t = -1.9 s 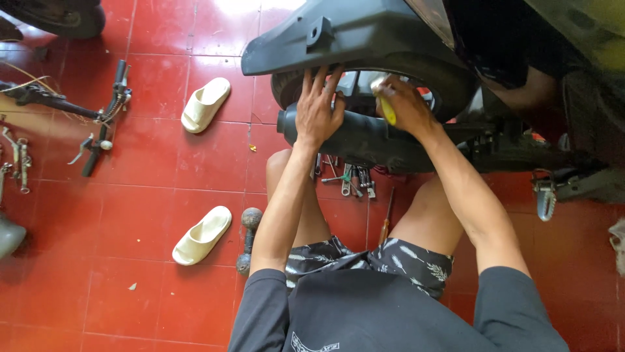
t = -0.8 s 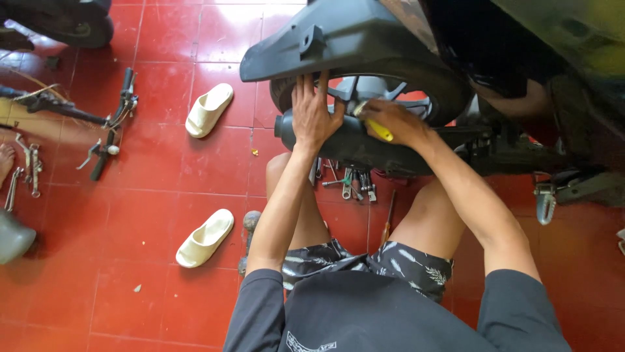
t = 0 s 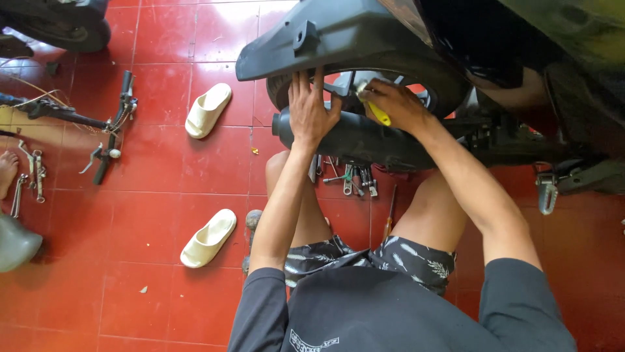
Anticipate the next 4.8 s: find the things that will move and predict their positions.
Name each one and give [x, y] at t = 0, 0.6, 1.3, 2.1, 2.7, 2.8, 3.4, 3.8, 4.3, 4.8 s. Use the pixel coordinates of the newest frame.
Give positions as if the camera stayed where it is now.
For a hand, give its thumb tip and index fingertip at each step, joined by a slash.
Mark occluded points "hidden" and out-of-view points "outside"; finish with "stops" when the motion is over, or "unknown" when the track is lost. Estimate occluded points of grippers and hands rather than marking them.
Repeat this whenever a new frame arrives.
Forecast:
yellow-handled brush: [374, 108] [382, 104] [385, 93] [378, 100] [377, 103] [382, 102] [382, 101] [385, 96] [399, 92] [385, 93]
left hand: [335, 98]/[318, 64] [335, 96]/[318, 64] [337, 96]/[320, 61] [338, 97]/[325, 59] [338, 96]/[332, 61] [338, 97]/[332, 62] [334, 96]/[316, 60] [335, 92]/[318, 55] [343, 95]/[338, 54] [335, 93]/[341, 55]
right hand: [368, 109]/[361, 96] [365, 106]/[368, 101] [370, 90]/[372, 88] [363, 96]/[368, 98] [366, 97]/[369, 96] [368, 104]/[371, 100] [368, 103]/[368, 103] [369, 93]/[371, 90] [385, 87]/[384, 88] [373, 91]/[374, 89]

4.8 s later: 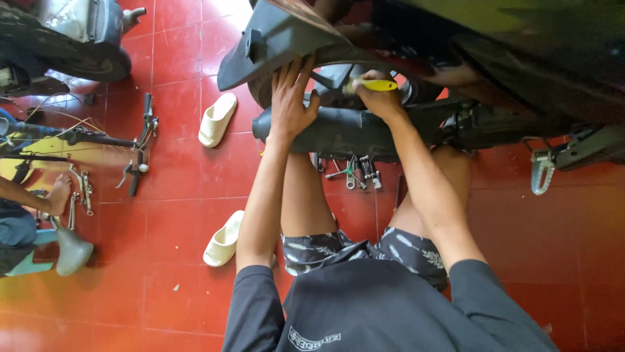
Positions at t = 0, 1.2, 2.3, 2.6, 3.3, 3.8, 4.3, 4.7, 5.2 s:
yellow-handled brush: [371, 85] [370, 90] [367, 91] [368, 91] [353, 91] [349, 83] [363, 85] stops
left hand: [313, 95]/[310, 58] [319, 95]/[312, 54] [319, 94]/[315, 54] [318, 93]/[316, 55] [353, 61]/[346, 41] [332, 78]/[329, 45] [340, 64]/[312, 48] [333, 59]/[314, 50] [321, 62]/[299, 48]
right hand: [357, 85]/[360, 83] [355, 89]/[359, 89] [354, 90]/[358, 89] [357, 90]/[360, 88] [339, 95]/[341, 91] [336, 79]/[335, 75] [355, 84]/[357, 75] [359, 92]/[366, 85] [358, 85]/[361, 80]

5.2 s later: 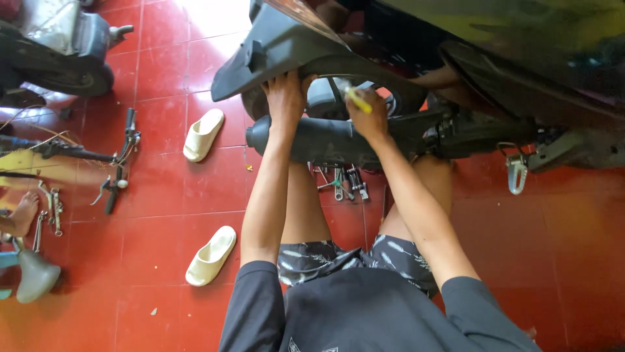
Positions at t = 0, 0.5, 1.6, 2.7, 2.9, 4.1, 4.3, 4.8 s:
yellow-handled brush: [356, 99] [345, 106] [340, 100] [330, 106] [338, 116] [339, 118] [340, 103] [333, 107]
left hand: [314, 75]/[294, 62] [305, 79]/[281, 71] [291, 86]/[279, 75] [293, 84]/[284, 73] [292, 84]/[285, 74] [291, 87]/[284, 77] stops
right hand: [348, 98]/[351, 93] [333, 108]/[336, 105] [331, 99]/[334, 95] [324, 100]/[323, 93] [345, 110]/[335, 100] [336, 118]/[332, 114] [338, 110]/[337, 102] [328, 104]/[325, 96]

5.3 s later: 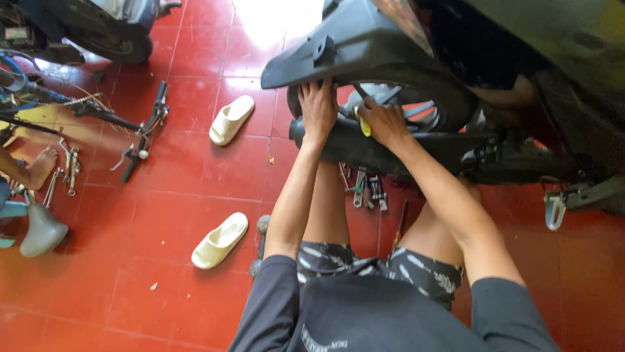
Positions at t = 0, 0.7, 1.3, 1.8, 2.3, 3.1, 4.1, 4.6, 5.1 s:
yellow-handled brush: [363, 122] [375, 112] [365, 124] [369, 116] [367, 119] [366, 111] [368, 113] [407, 109] [394, 116]
left hand: [336, 86]/[331, 73] [336, 85]/[331, 74] [335, 85]/[331, 74] [336, 84]/[331, 74] [336, 85]/[331, 72] [334, 85]/[330, 74] [333, 87]/[327, 76] [319, 95]/[313, 77] [346, 94]/[348, 72]
right hand: [367, 117]/[362, 112] [377, 109]/[372, 102] [371, 110]/[363, 105] [366, 110]/[365, 103] [374, 119]/[371, 112] [362, 107]/[360, 102] [363, 111]/[364, 107] [394, 104]/[395, 94] [385, 111]/[387, 104]

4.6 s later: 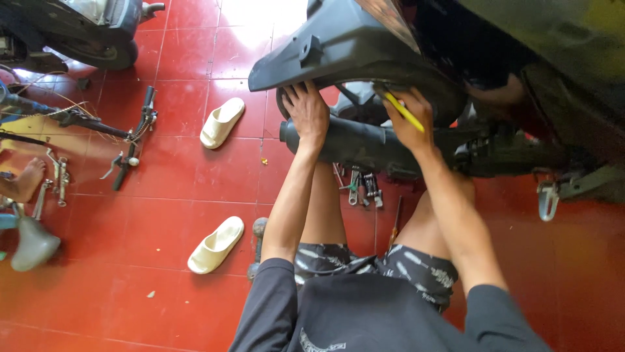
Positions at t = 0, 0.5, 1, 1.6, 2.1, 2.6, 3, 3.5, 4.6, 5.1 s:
yellow-handled brush: [399, 108] [387, 116] [382, 116] [369, 118] [369, 114] [385, 118] [385, 113] [370, 121] [367, 119] [371, 114]
left hand: [311, 95]/[304, 77] [338, 94]/[339, 72] [334, 94]/[329, 77] [335, 97]/[338, 75] [337, 98]/[339, 75] [336, 97]/[338, 73] [335, 97]/[340, 75] [331, 95]/[329, 76] [333, 95]/[331, 74] [336, 99]/[337, 77]
right hand: [386, 103]/[388, 93] [378, 110]/[379, 103] [374, 110]/[374, 102] [360, 119]/[364, 114] [357, 110]/[355, 99] [376, 108]/[376, 99] [373, 106]/[374, 95] [363, 122]/[362, 116] [363, 120]/[357, 111] [361, 112]/[355, 102]

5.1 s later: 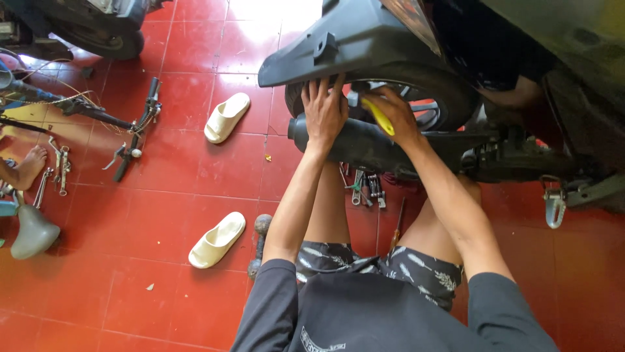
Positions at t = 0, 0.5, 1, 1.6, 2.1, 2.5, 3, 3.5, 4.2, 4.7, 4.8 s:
yellow-handled brush: [375, 111] [384, 103] [384, 99] [371, 96] [379, 93] [378, 98] [379, 94] [381, 100] [381, 91] [379, 104] [382, 96]
right hand: [366, 109]/[360, 99] [370, 97]/[369, 94] [367, 101]/[372, 97] [362, 99]/[367, 103] [370, 101]/[375, 102] [367, 99]/[374, 101] [366, 99]/[374, 109] [368, 99]/[373, 97] [372, 102]/[373, 101] [367, 112]/[375, 115] [372, 108]/[375, 107]

